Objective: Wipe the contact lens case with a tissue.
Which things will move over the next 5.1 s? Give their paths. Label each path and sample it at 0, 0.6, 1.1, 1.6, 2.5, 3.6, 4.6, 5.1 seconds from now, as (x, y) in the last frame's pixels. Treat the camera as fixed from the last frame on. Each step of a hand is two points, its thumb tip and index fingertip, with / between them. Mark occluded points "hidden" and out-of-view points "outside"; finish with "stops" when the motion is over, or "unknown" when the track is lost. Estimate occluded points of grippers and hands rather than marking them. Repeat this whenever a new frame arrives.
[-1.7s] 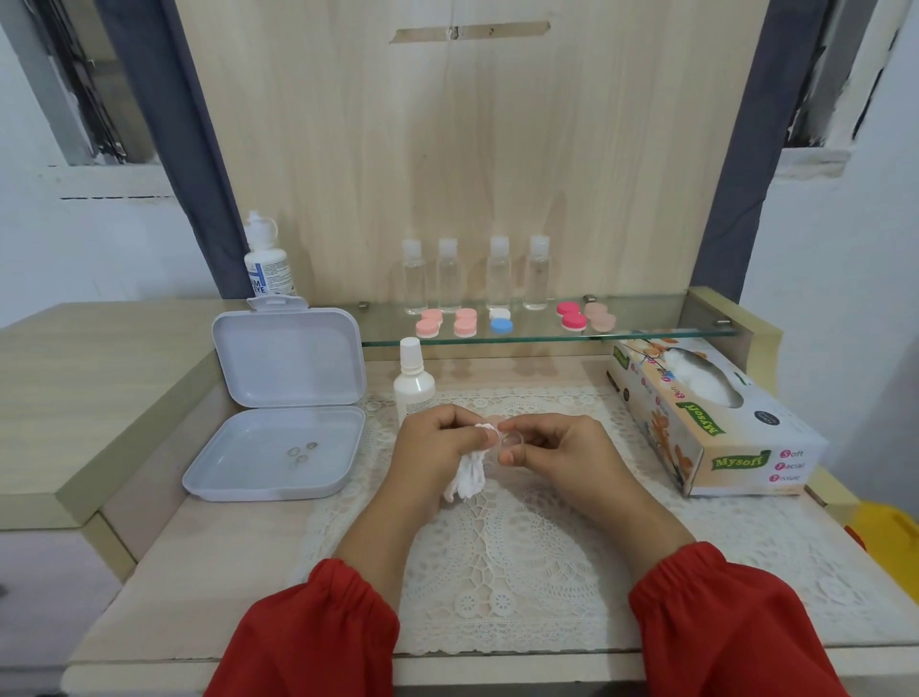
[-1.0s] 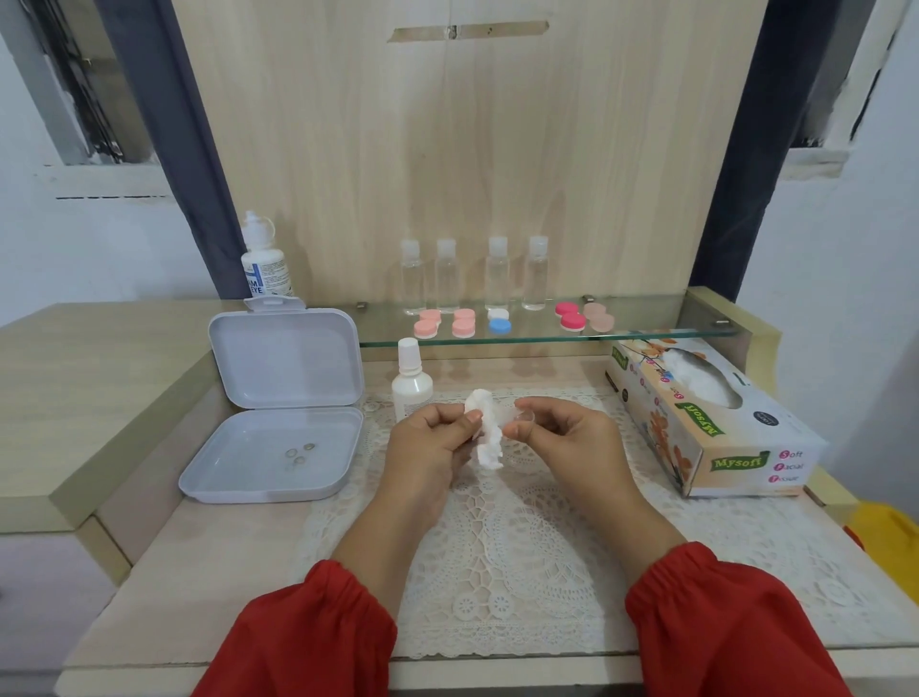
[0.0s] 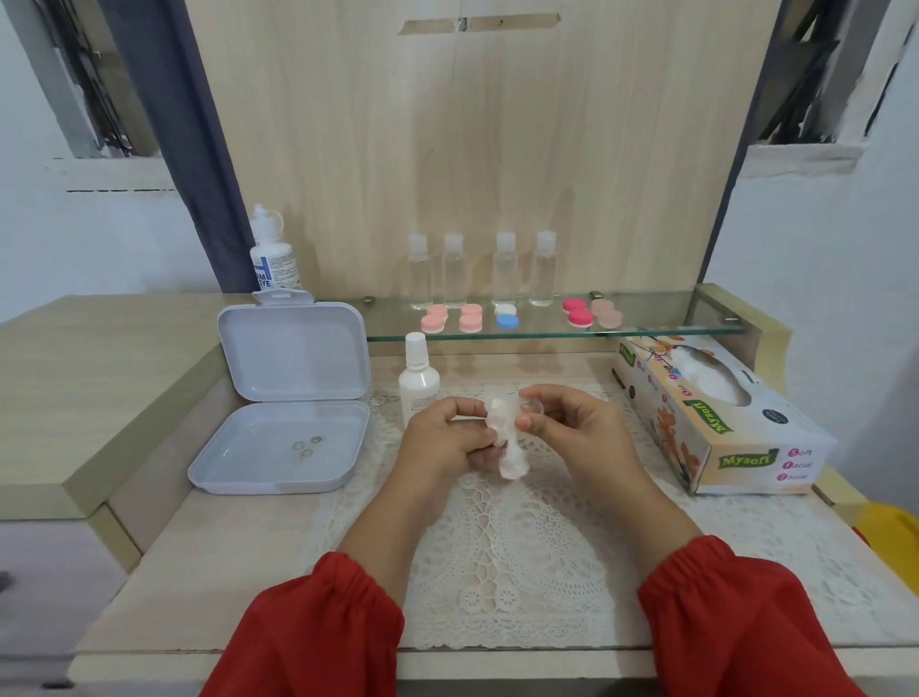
crumpled white tissue: (507, 435) (505, 421) (512, 421) (518, 419) (524, 450) (523, 415) (568, 408) (340, 456)
clear contact lens case: (523, 411) (521, 419) (491, 418) (495, 426) (499, 439) (496, 427) (476, 430) hidden
left hand: (491, 434)/(489, 415) (508, 434)/(502, 386) (503, 427)/(497, 405) (513, 439)/(511, 413) (501, 445)/(518, 429) (496, 429)/(507, 410) (497, 433)/(490, 399) (328, 461)/(325, 465)
right hand: (515, 421)/(518, 394) (512, 427)/(512, 402) (517, 437)/(516, 419) (534, 418)/(517, 413) (527, 441)/(511, 433) (524, 434)/(530, 406) (583, 416)/(580, 402) (316, 473)/(338, 445)

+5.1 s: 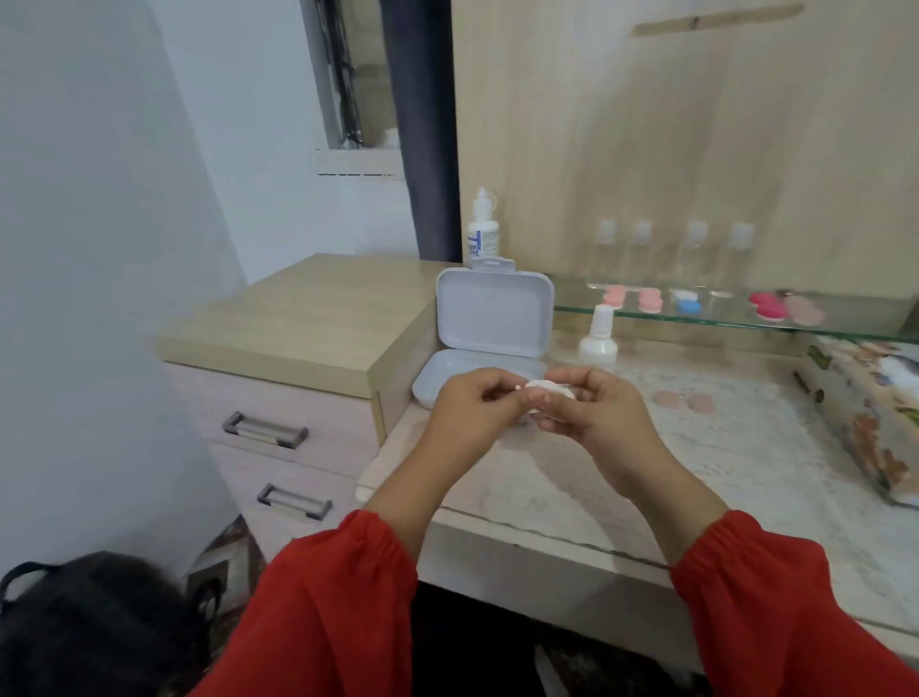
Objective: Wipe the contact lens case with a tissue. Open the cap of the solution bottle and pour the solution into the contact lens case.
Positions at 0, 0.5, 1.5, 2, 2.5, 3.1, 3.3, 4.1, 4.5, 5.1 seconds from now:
crumpled white tissue: (547, 389) (265, 514) hidden hidden hidden hidden hidden hidden hidden hidden
white solution bottle: (597, 352) (597, 352) (597, 352) (597, 352) (597, 352) (596, 355) (622, 362) (629, 370) (612, 367) (594, 337)
white bottle cap: (602, 319) (602, 319) (602, 319) (602, 319) (602, 319) (602, 321) (671, 335) (697, 357) (728, 344) hidden
left hand: (538, 391)/(535, 394) (248, 512)/(247, 491) (252, 604)/(259, 599) (332, 461)/(326, 481) (550, 389)/(549, 390) (623, 377)/(589, 348) (641, 387)/(625, 338) (623, 360)/(617, 362) (602, 345)/(621, 364) (591, 327)/(596, 337)
right hand: (531, 397)/(542, 382) (274, 510)/(261, 495) (262, 578)/(254, 582) (322, 450)/(303, 464) (574, 386)/(558, 393) (682, 346)/(676, 347) (696, 340)/(695, 338) (697, 360)/(701, 336) (726, 354)/(749, 317) (690, 405)/(707, 395)

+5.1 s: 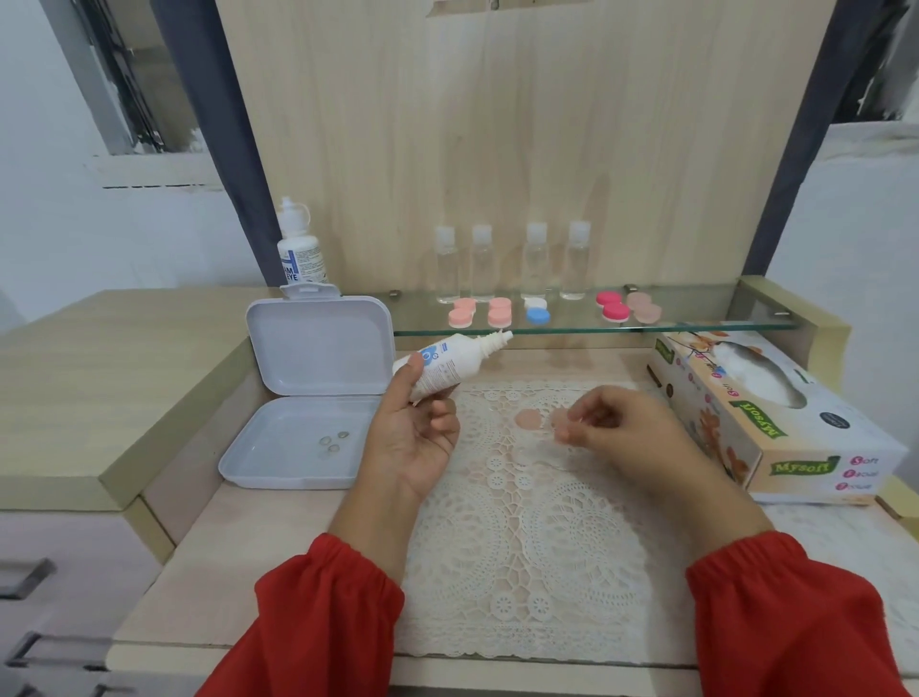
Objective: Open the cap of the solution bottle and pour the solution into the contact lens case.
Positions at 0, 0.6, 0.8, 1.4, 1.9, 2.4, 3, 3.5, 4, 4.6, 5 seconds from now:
clear contact lens case: (556, 428) (544, 404) (538, 401) (536, 401) (536, 402) (536, 404) (536, 406) (535, 405) (535, 405) (534, 407) (530, 413)
white solution bottle: (441, 365) (437, 375) (440, 374) (440, 370) (440, 369) (440, 369) (443, 370) (444, 369) (444, 370) (446, 371) (463, 373)
left hand: (430, 358)/(444, 363) (439, 357)/(450, 368) (445, 354)/(447, 361) (449, 356)/(432, 355) (450, 355)/(431, 355) (451, 356)/(432, 356) (454, 357)/(434, 355) (455, 357)/(437, 356) (454, 357)/(438, 357) (455, 357)/(445, 355) (477, 362)/(461, 361)
right hand: (549, 430)/(566, 415) (545, 412)/(548, 391) (539, 413)/(542, 396) (536, 414)/(539, 398) (534, 417)/(539, 400) (533, 417)/(540, 399) (534, 418)/(540, 400) (534, 418)/(539, 399) (533, 417)/(539, 399) (532, 420)/(538, 400) (522, 429)/(532, 408)

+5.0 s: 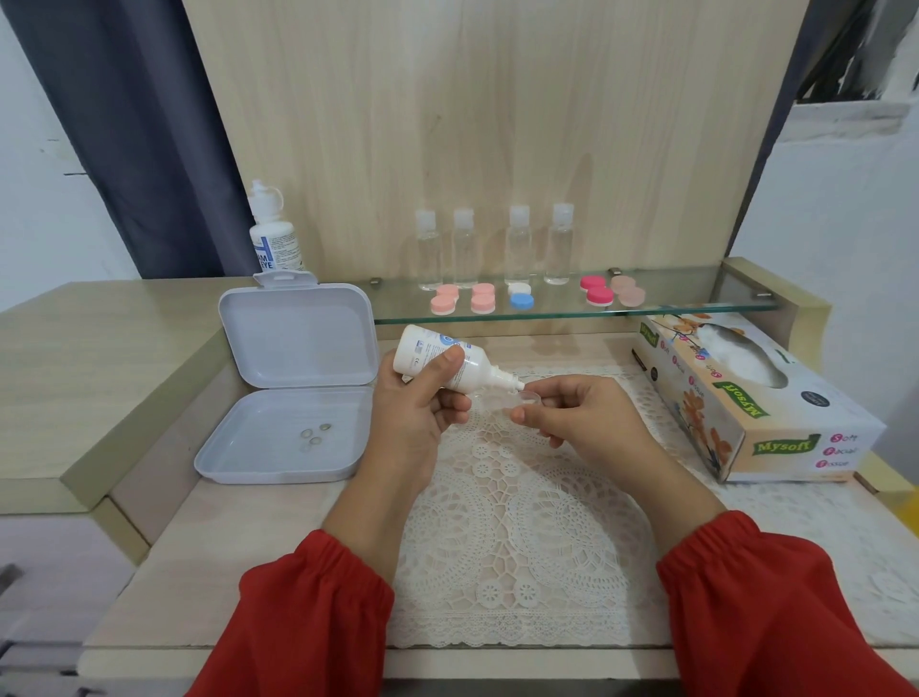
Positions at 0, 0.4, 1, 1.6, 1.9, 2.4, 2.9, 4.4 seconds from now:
clear contact lens case: (514, 400) (513, 401) (513, 400) (514, 400) (514, 400) (518, 402) (528, 437) (528, 437)
white solution bottle: (445, 361) (446, 361) (445, 360) (447, 360) (448, 361) (436, 361) (422, 363) (447, 379)
white bottle cap: hidden hidden hidden hidden hidden hidden (574, 388) (515, 375)
left hand: (459, 349)/(444, 349) (464, 354)/(445, 349) (464, 354)/(444, 350) (464, 353)/(448, 348) (467, 353)/(450, 349) (443, 345)/(427, 344) (421, 342)/(429, 351) (452, 354)/(459, 367)
right hand: (507, 416)/(517, 395) (508, 415)/(516, 394) (508, 417)/(516, 394) (508, 416)/(516, 394) (507, 416)/(517, 394) (511, 416)/(520, 397) (527, 450)/(534, 428) (522, 394)/(521, 364)

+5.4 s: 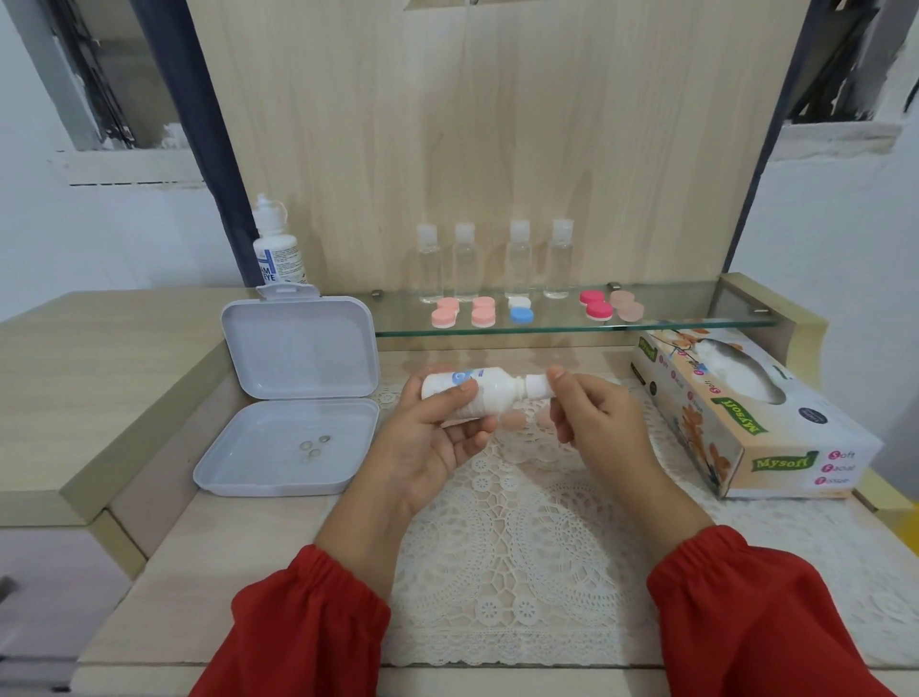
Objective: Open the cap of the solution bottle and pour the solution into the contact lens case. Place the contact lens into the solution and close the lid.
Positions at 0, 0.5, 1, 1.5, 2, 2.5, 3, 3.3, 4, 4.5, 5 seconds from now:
white solution bottle: (471, 392) (466, 391) (448, 388) stops
white bottle cap: (538, 385) (489, 343) (446, 340) stops
beige-pink lens case lid: (513, 421) (513, 421) (513, 421) (516, 431) (520, 441) (522, 447) stops
left hand: (482, 387)/(469, 374) (489, 409)/(466, 371) (438, 401)/(420, 364) (482, 438)/(516, 408) (522, 429)/(527, 416) (531, 440)/(532, 430) (541, 450)/(527, 424) (523, 448)/(542, 424) (538, 453)/(526, 428) (532, 449)/(529, 438) (528, 443)/(526, 425)
right hand: (550, 369)/(553, 423) (568, 375)/(572, 416) (533, 463)/(537, 433) (539, 458)/(541, 438) (536, 459)/(540, 437) (536, 460)/(541, 443) (534, 461)/(541, 442) (536, 460)/(542, 444) (532, 461)/(541, 444) (535, 460)/(539, 445) (581, 421)/(545, 394)

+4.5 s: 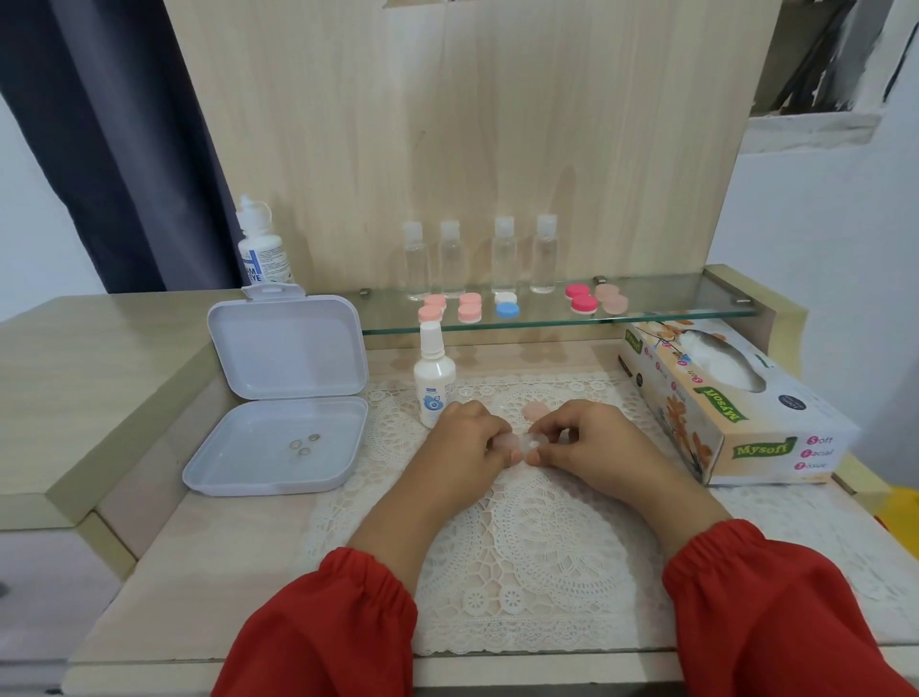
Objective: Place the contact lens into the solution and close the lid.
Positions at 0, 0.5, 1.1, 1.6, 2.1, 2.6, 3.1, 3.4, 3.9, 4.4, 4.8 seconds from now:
beige-pink lens case lid: (534, 411) (534, 411) (539, 428) (534, 438) stops
right hand: (522, 453)/(526, 438) (567, 413)/(532, 387) (530, 434)/(531, 410) (530, 447)/(533, 424) (522, 445)/(529, 421) (514, 449)/(522, 413) (518, 453)/(514, 396) (526, 454)/(522, 375) (520, 456)/(526, 372) (518, 453)/(522, 377) (530, 456)/(526, 377)

